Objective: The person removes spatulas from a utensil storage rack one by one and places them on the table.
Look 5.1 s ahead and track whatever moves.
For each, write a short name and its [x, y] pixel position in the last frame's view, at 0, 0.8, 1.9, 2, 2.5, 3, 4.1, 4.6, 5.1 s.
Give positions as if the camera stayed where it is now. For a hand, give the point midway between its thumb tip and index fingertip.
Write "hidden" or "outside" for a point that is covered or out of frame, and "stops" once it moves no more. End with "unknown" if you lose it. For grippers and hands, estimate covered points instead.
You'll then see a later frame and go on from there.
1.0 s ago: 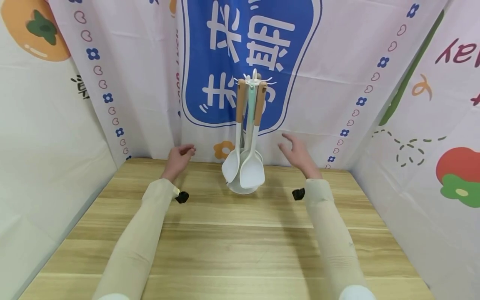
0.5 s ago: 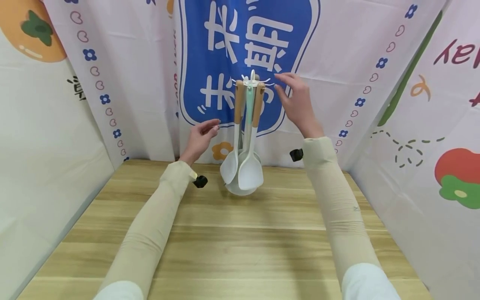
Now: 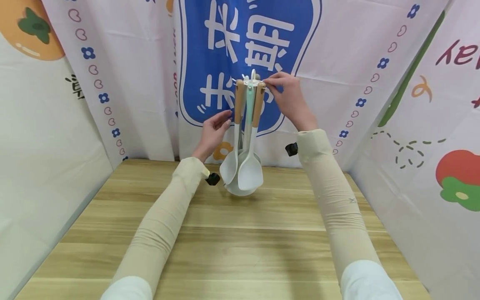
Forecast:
steel spatula: hidden hidden hidden hidden [232, 130] [229, 133] [220, 136] [218, 137] [211, 138]
left hand: [224, 116] [228, 113] [225, 112] [225, 112] [224, 111] [222, 110] [211, 115] [208, 116] [203, 118]

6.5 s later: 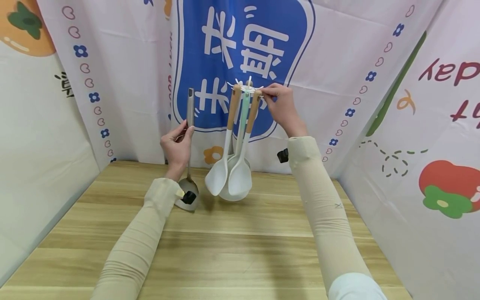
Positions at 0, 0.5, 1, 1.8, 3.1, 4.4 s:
steel spatula: [190, 151] [188, 156] [190, 163] [189, 175] [188, 182] [185, 186]
left hand: [183, 123] [184, 124] [187, 127] [189, 136] [191, 143] [189, 147]

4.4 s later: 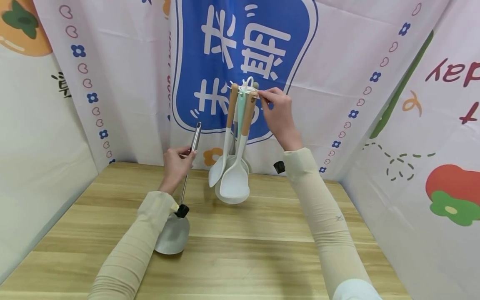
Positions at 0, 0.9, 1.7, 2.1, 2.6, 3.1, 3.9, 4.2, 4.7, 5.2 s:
steel spatula: [184, 188] [186, 194] [185, 199] [184, 204] [183, 208] [183, 211] [184, 211] [184, 211] [184, 217] [184, 217]
left hand: [188, 149] [190, 156] [190, 165] [191, 170] [190, 177] [189, 182] [190, 185] [191, 185] [186, 173] [193, 152]

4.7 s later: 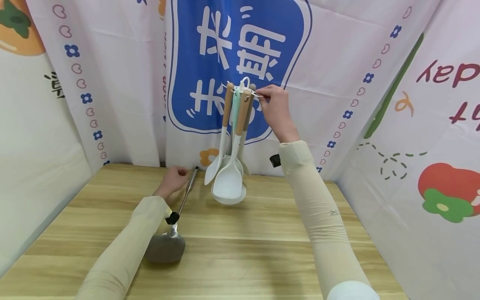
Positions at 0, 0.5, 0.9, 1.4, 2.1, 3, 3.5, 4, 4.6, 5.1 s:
white spatula with wooden handle: [223, 136] [223, 136] [223, 136] [223, 136] [223, 136] [221, 136] [216, 135] [213, 135] [203, 136] [195, 139]
left hand: [182, 174] [189, 153] [201, 138] [214, 126] [219, 121] [216, 121] [212, 120] [209, 119] [199, 117] [191, 120]

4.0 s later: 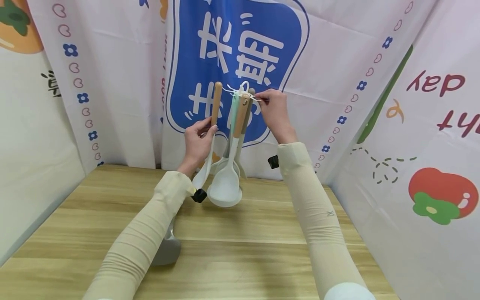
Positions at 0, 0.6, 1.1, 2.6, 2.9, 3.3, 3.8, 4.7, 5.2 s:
white spatula with wooden handle: [212, 137] [202, 138] [195, 141] [181, 147] [175, 148] [167, 153] [157, 163] [147, 179] [143, 185]
left hand: [208, 121] [198, 119] [190, 121] [179, 124] [172, 126] [165, 130] [157, 138] [147, 152] [144, 157]

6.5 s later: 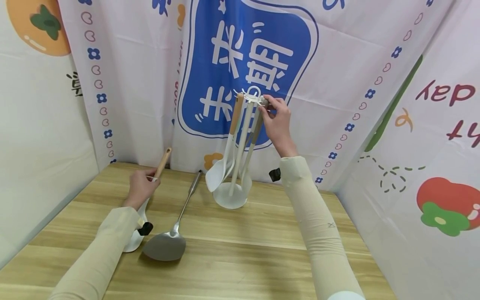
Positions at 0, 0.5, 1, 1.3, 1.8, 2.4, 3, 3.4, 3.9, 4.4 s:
left hand: [152, 175] [152, 180] [153, 184] [152, 186] [151, 186] [151, 188] [150, 188] [151, 188] [150, 188] [159, 179]

